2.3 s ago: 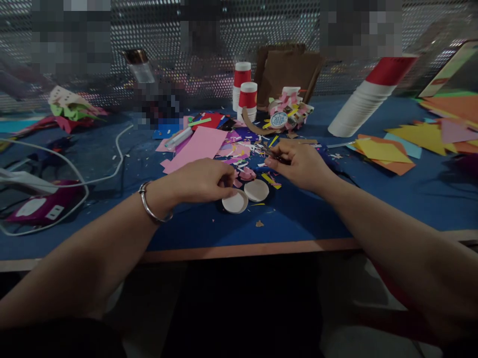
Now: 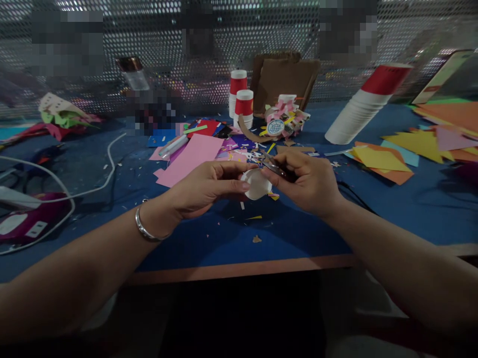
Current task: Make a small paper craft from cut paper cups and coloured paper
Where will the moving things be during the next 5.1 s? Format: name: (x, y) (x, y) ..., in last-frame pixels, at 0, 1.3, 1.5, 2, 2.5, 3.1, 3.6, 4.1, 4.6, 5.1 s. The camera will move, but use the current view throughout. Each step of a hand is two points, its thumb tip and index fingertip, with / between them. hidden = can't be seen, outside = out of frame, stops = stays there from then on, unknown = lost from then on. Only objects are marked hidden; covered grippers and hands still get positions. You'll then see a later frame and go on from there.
white paper cup base: (257, 184) (264, 176) (266, 171) (259, 176) (259, 178) (252, 169) (256, 174) (256, 178) (256, 179) (259, 177)
white paper cup base: (247, 182) (251, 181) (239, 155) (255, 175) (256, 180) (250, 170) (252, 174) (251, 179) (251, 178) (249, 171)
small metal scissors: (277, 167) (284, 163) (289, 159) (276, 165) (278, 165) (280, 162) (278, 166) (276, 167) (276, 168) (283, 168)
left hand: (256, 188)/(259, 172) (261, 186)/(252, 175) (235, 143)/(240, 154) (262, 178)/(256, 167) (262, 188)/(257, 168) (262, 190)/(254, 156) (263, 198)/(259, 154) (261, 205)/(261, 165) (262, 206)/(262, 165) (252, 180)/(256, 158)
right hand: (263, 174)/(272, 177) (268, 167)/(279, 173) (272, 161)/(285, 170) (262, 170)/(277, 177) (261, 167)/(276, 178) (265, 164)/(279, 175) (268, 172)/(274, 177) (266, 174)/(275, 179) (262, 176)/(271, 179) (267, 173)/(271, 176)

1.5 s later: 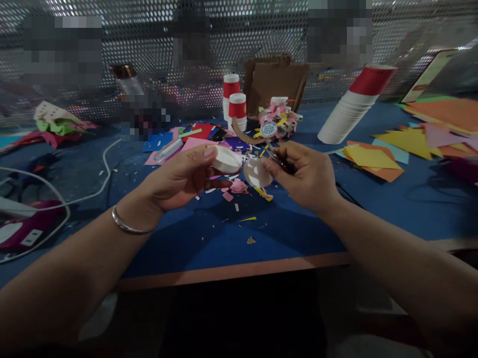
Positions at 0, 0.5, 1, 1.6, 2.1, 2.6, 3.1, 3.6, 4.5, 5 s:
white paper cup base: (257, 173) (250, 178) (251, 180) (244, 172) (247, 176) (247, 180) (247, 182) (250, 179) (251, 180) (249, 175)
white paper cup base: (226, 160) (244, 179) (247, 183) (243, 173) (245, 177) (243, 182) (243, 181) (242, 175) (247, 178) (246, 174)
small metal scissors: (279, 161) (268, 167) (270, 167) (271, 164) (270, 168) (268, 169) (267, 170) (274, 169) (269, 168) (273, 167)
left hand: (224, 148)/(231, 158) (251, 181)/(248, 170) (253, 190)/(249, 170) (254, 192)/(246, 159) (254, 200)/(250, 157) (252, 206)/(252, 168) (253, 208)/(253, 167) (242, 183)/(248, 160) (248, 195)/(253, 163) (248, 188)/(253, 160)
right hand: (263, 163)/(276, 171) (255, 173)/(269, 179) (253, 170)/(268, 179) (256, 166)/(271, 176) (260, 174)/(266, 178) (258, 176)/(267, 181) (254, 178)/(263, 180) (258, 175)/(263, 177) (261, 177)/(264, 177) (259, 172)/(267, 176)

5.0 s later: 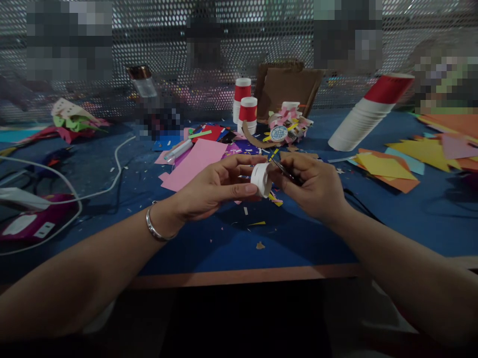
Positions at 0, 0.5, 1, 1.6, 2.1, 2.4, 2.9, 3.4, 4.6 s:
white paper cup base: (262, 179) (263, 185) (248, 164) (250, 166) (250, 166) (250, 167) (249, 170) stops
white paper cup base: (258, 178) (260, 184) (244, 163) (245, 166) (246, 166) (246, 167) (244, 170) stops
small metal scissors: (286, 172) (283, 173) (273, 173) (263, 180) (263, 181) (262, 180) (262, 181) (262, 179) (267, 172)
left hand: (263, 192)/(267, 164) (267, 210)/(268, 173) (251, 187)/(251, 152) (246, 184)/(260, 157) (248, 184)/(260, 159) (247, 184)/(261, 160) (245, 186)/(260, 163) (239, 180)/(256, 163) (241, 183)/(259, 167)
right hand: (271, 176)/(280, 180) (264, 180)/(277, 184) (267, 176)/(271, 184) (257, 193)/(259, 190) (258, 192)/(263, 196) (257, 192)/(268, 198) (258, 192)/(272, 201) (255, 191)/(268, 200) (264, 181)/(284, 196)

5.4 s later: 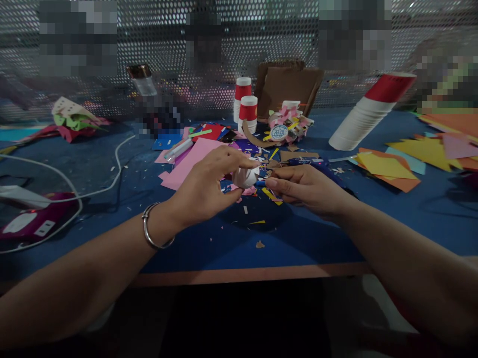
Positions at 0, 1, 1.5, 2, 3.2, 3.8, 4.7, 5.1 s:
white paper cup base: (249, 175) (242, 173) (253, 199) (252, 200) (250, 178) (254, 187) (250, 192) (249, 192)
white paper cup base: (244, 175) (239, 173) (253, 199) (252, 200) (249, 179) (253, 188) (250, 193) (248, 192)
small metal scissors: (267, 173) (264, 174) (271, 179) (272, 179) (265, 173) (266, 184) (263, 182) (261, 181)
left hand: (242, 188)/(257, 168) (243, 187)/(251, 165) (262, 190)/(248, 207) (268, 196)/(255, 204) (258, 183)/(254, 182) (262, 196)/(257, 196) (263, 198)/(246, 198) (261, 197)/(246, 197)
right hand: (262, 182)/(283, 196) (259, 184)/(276, 195) (255, 194)/(269, 190) (257, 194)/(267, 196) (263, 183)/(271, 189) (260, 195)/(278, 199) (258, 192)/(273, 200) (257, 189)/(276, 201)

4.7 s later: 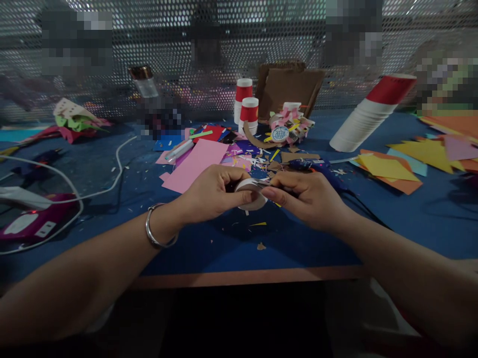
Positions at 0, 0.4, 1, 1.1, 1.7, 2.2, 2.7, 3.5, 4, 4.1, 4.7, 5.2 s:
white paper cup base: (251, 194) (250, 194) (247, 189) (247, 188) (252, 195) (260, 190) (247, 171) (247, 169) (246, 172) (245, 172) (247, 176) (246, 177)
white paper cup base: (251, 195) (249, 194) (247, 189) (246, 188) (252, 195) (259, 190) (245, 171) (243, 169) (242, 172) (241, 172) (243, 176) (242, 177)
small metal scissors: (264, 184) (261, 183) (265, 179) (267, 175) (273, 181) (275, 168) (266, 174) (259, 185) (259, 185) (260, 186) (263, 181) (264, 180)
left hand: (263, 200)/(247, 200) (261, 199)/(247, 199) (263, 192)/(253, 190) (261, 190)/(253, 188) (265, 210)/(257, 190) (270, 216)/(261, 179) (256, 195)/(247, 160) (254, 190)/(248, 158) (252, 193)/(250, 162) (249, 191)/(250, 160) (251, 194)/(253, 163) (244, 190)/(256, 166)
right hand: (259, 194)/(273, 202) (258, 191)/(276, 202) (262, 180)/(283, 199) (264, 174)/(283, 193) (256, 192)/(268, 193) (264, 181)/(272, 187) (263, 179)/(264, 185) (255, 191)/(265, 202) (256, 192)/(276, 206) (256, 193)/(277, 206) (261, 186)/(280, 201) (260, 188)/(284, 203)

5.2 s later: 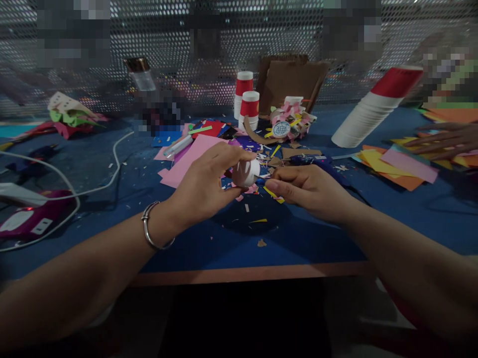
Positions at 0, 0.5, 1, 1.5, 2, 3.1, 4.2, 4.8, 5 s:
white paper cup base: (247, 173) (242, 175) (252, 202) (251, 207) (261, 205) (256, 185) (247, 179) stops
white paper cup base: (243, 173) (242, 175) (252, 202) (251, 207) (261, 206) (255, 186) (247, 179) stops
small metal scissors: (266, 176) (268, 174) (275, 188) (276, 186) (290, 179) (269, 181) (272, 170) (268, 175) (269, 175)
left hand: (245, 186)/(257, 161) (249, 187)/(247, 182) (261, 204)/(259, 203) (269, 209)/(259, 212) (275, 211)/(269, 208) (272, 196)/(262, 196) (262, 181)/(258, 175) (257, 184)/(252, 184) (255, 182)/(248, 185)
right hand: (262, 183)/(286, 199) (263, 184)/(275, 192) (256, 198)/(266, 201) (262, 202)/(267, 211) (271, 196)/(288, 206) (264, 194)/(284, 200) (270, 168)/(285, 187) (264, 180)/(279, 194) (264, 179)/(281, 192)

